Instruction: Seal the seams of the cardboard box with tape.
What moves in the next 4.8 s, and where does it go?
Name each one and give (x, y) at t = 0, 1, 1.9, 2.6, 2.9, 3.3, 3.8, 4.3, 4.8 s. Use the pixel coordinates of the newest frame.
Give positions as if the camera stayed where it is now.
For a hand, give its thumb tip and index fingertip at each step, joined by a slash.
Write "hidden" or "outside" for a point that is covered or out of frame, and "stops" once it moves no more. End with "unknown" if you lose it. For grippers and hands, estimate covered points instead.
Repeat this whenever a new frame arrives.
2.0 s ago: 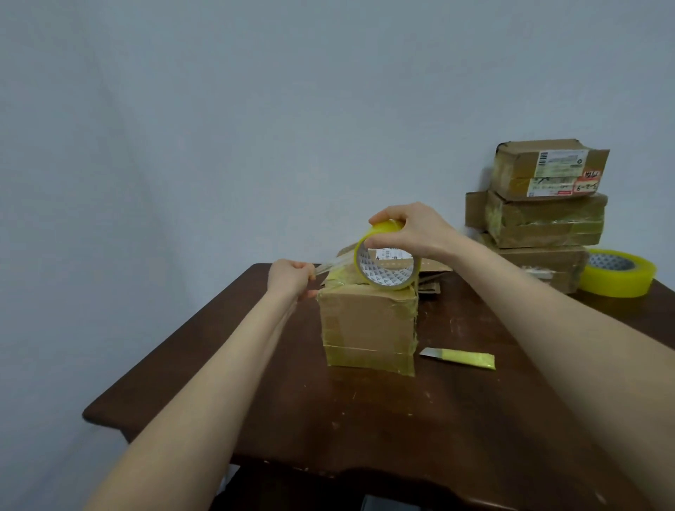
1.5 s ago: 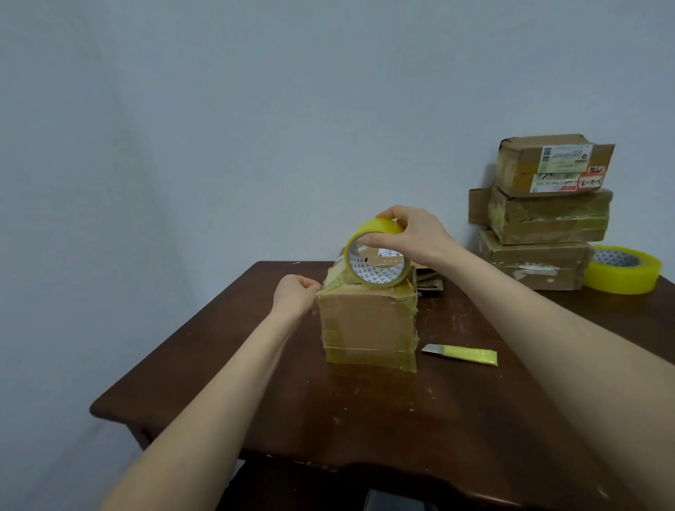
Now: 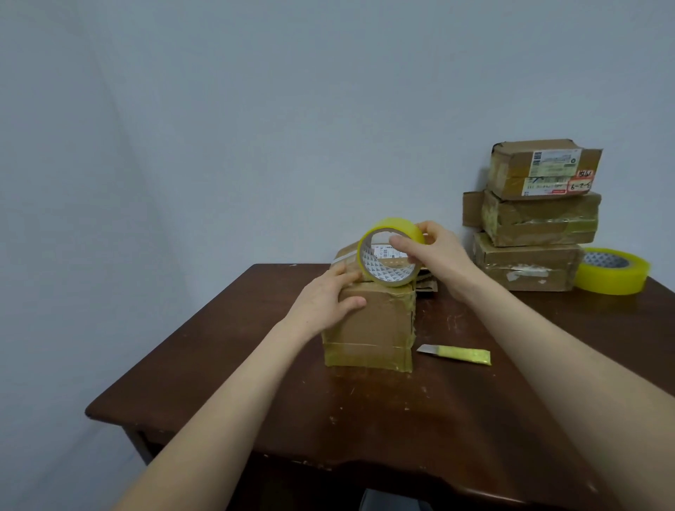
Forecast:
small taped cardboard box: (369, 321) (372, 314) (371, 313) (369, 312) (369, 300) (366, 285) stops
thin yellow tape roll: (391, 253) (449, 266) (459, 289) (454, 321) (453, 302) (441, 290) (437, 289) stops
yellow utility knife: (456, 354) (456, 354) (456, 354) (456, 354) (456, 354) (456, 354) (456, 354) (428, 383) (405, 342)
left hand: (365, 298)/(362, 270) (376, 295)/(372, 259) (417, 292)/(410, 255) (417, 303)/(422, 263) (411, 292)/(414, 255) (403, 282)/(408, 248) (442, 329)/(448, 329) (445, 372)/(428, 365) (401, 348)/(400, 337)
right hand: (387, 238)/(402, 238) (434, 242)/(438, 232) (463, 279)/(460, 261) (447, 307)/(446, 287) (445, 293)/(453, 269) (435, 281)/(446, 259) (430, 280)/(443, 258) stops

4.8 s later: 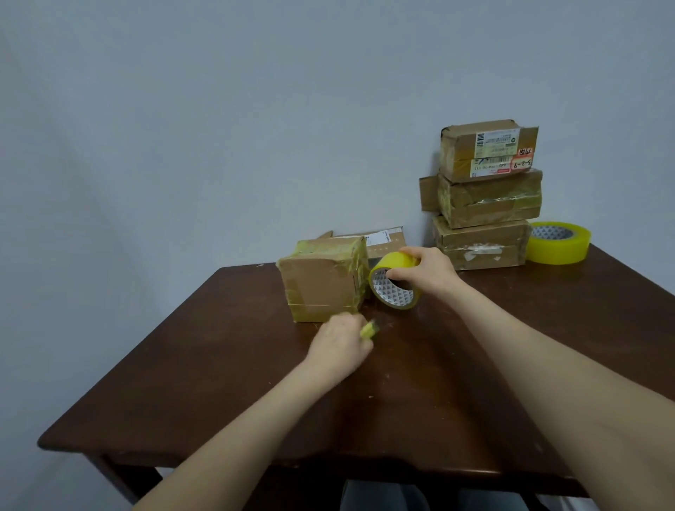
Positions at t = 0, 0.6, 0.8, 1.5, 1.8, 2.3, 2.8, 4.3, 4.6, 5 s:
thin yellow tape roll: (394, 280) (393, 277) (398, 276) (406, 283) (411, 282) (414, 298) (407, 297) (402, 281) stops
yellow utility knife: (367, 331) (365, 243) (361, 242) (362, 245) (365, 247) (373, 235) (365, 245) (365, 258) stops
left hand: (363, 337)/(362, 327) (365, 243)/(357, 246) (363, 242)/(356, 247) (363, 245)/(357, 249) (366, 248)/(359, 252) (370, 233)/(363, 238) (365, 243)/(359, 248) (364, 253)/(357, 253) (368, 254)/(359, 252) (362, 259)/(358, 256)
right hand: (386, 272)/(400, 248) (386, 271)/(395, 248) (390, 269)/(395, 248) (400, 261)/(398, 251) (403, 263)/(402, 252) (396, 268)/(396, 258) (395, 268)/(389, 264) (396, 251)/(396, 257) (395, 252)/(393, 258) (391, 252)/(388, 258)

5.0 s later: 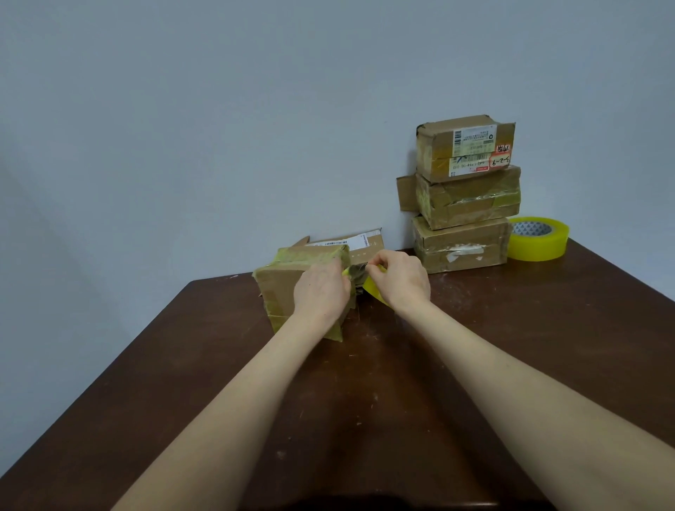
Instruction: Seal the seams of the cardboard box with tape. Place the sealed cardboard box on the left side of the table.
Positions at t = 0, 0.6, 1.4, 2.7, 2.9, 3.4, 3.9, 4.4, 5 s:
small taped cardboard box: (303, 292) (302, 290) (302, 290) (302, 290) (303, 291) (323, 295) (352, 311) (351, 311) (329, 304)
thin yellow tape roll: (381, 291) (423, 297) (476, 300) (494, 316) stops
yellow utility knife: (346, 273) (386, 325) (398, 359) stops
left hand: (341, 270)/(337, 267) (387, 322)/(383, 321) (461, 263)/(458, 265) (266, 234)/(266, 231) (275, 252)/(273, 263) (300, 248)/(287, 270) (320, 280)/(317, 283) (308, 280)/(308, 290) (278, 286)/(281, 296)
right hand: (372, 261)/(369, 268) (418, 259)/(414, 264) (465, 264)/(463, 268) (298, 244)/(315, 228) (299, 247)/(321, 229) (326, 252)/(348, 258) (380, 270)/(380, 275) (373, 265)/(377, 276) (337, 286)/(362, 268)

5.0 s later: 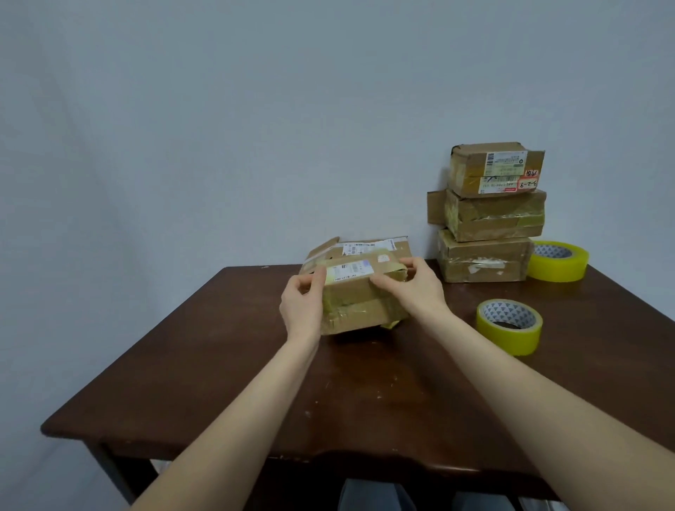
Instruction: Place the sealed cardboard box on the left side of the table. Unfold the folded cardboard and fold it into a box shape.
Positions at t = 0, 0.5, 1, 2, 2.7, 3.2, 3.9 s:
small taped cardboard box: (359, 294) (278, 242) (249, 266) (240, 263) stops
foldable cardboard box with white label and stripe: (359, 249) (359, 249) (359, 249) (353, 251) (316, 252) (311, 255) (337, 284)
left hand: (321, 268)/(321, 278) (240, 242)/(241, 230) (246, 272)/(238, 260) (325, 248)/(310, 256) (253, 239)/(249, 248) (247, 253)/(242, 263) (273, 265)/(283, 262)
right hand: (372, 274)/(394, 262) (296, 253)/(297, 242) (278, 271)/(264, 253) (392, 246)/(397, 250) (397, 289)/(400, 277) (411, 326)/(417, 316) (383, 289)/(396, 271)

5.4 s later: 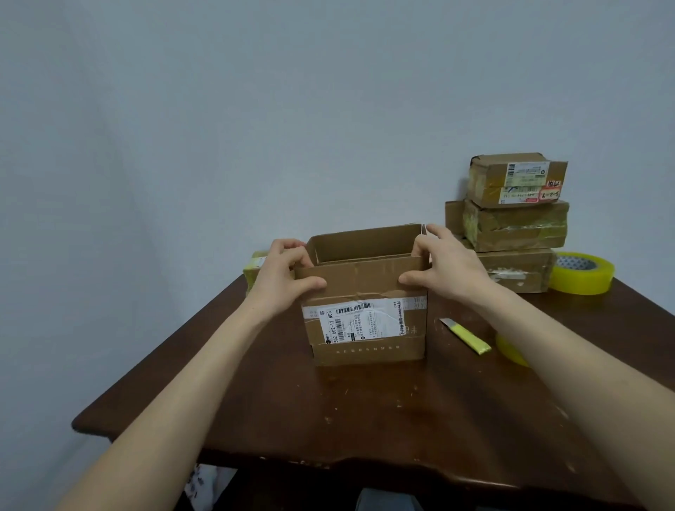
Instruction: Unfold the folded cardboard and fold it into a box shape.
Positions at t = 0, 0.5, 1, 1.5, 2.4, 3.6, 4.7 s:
foldable cardboard box with white label and stripe: (366, 300) (357, 278) (366, 305) (365, 306) (361, 306) (350, 304) (376, 311)
left hand: (324, 282)/(311, 276) (306, 267)/(304, 267) (333, 289)/(316, 264) (328, 293)/(312, 276) (322, 284)/(329, 279) (314, 269)/(289, 249) (349, 276)/(340, 271)
right hand: (396, 279)/(416, 264) (386, 253)/(401, 241) (396, 262)/(408, 244) (391, 263)/(403, 247) (397, 267)/(401, 255) (388, 266)/(386, 258) (383, 302)/(395, 263)

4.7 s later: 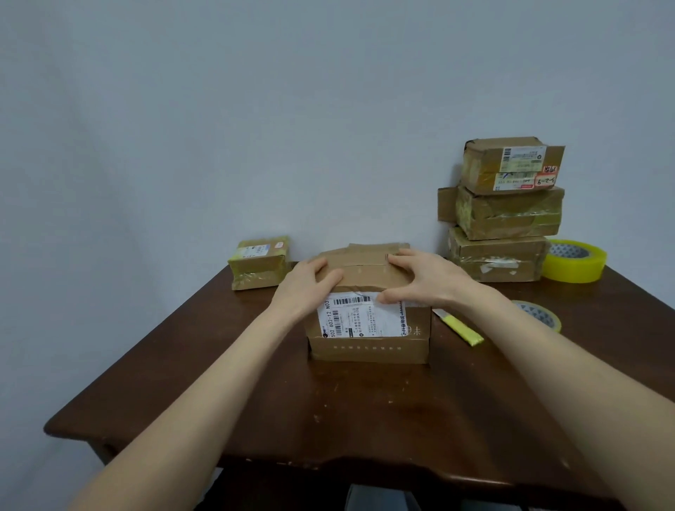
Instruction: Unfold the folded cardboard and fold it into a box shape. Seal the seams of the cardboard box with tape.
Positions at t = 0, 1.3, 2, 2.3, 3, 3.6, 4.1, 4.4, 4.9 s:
thin yellow tape roll: (533, 321) (533, 321) (533, 321) (533, 321) (591, 357) (577, 180) (415, 150) (406, 141) (374, 175)
left hand: (338, 269)/(329, 262) (358, 260)/(360, 248) (359, 253)/(359, 241) (370, 249)/(370, 234) (485, 276)/(494, 251) (452, 193)/(442, 190) (357, 191)/(354, 194) (339, 192)/(340, 196) (340, 186)/(337, 190)
right hand: (374, 296)/(387, 254) (363, 290)/(374, 247) (368, 299)/(377, 240) (383, 299)/(393, 236) (495, 337)/(512, 315) (464, 201)/(457, 209) (393, 183)/(382, 186) (377, 168)/(378, 188) (357, 211)/(373, 183)

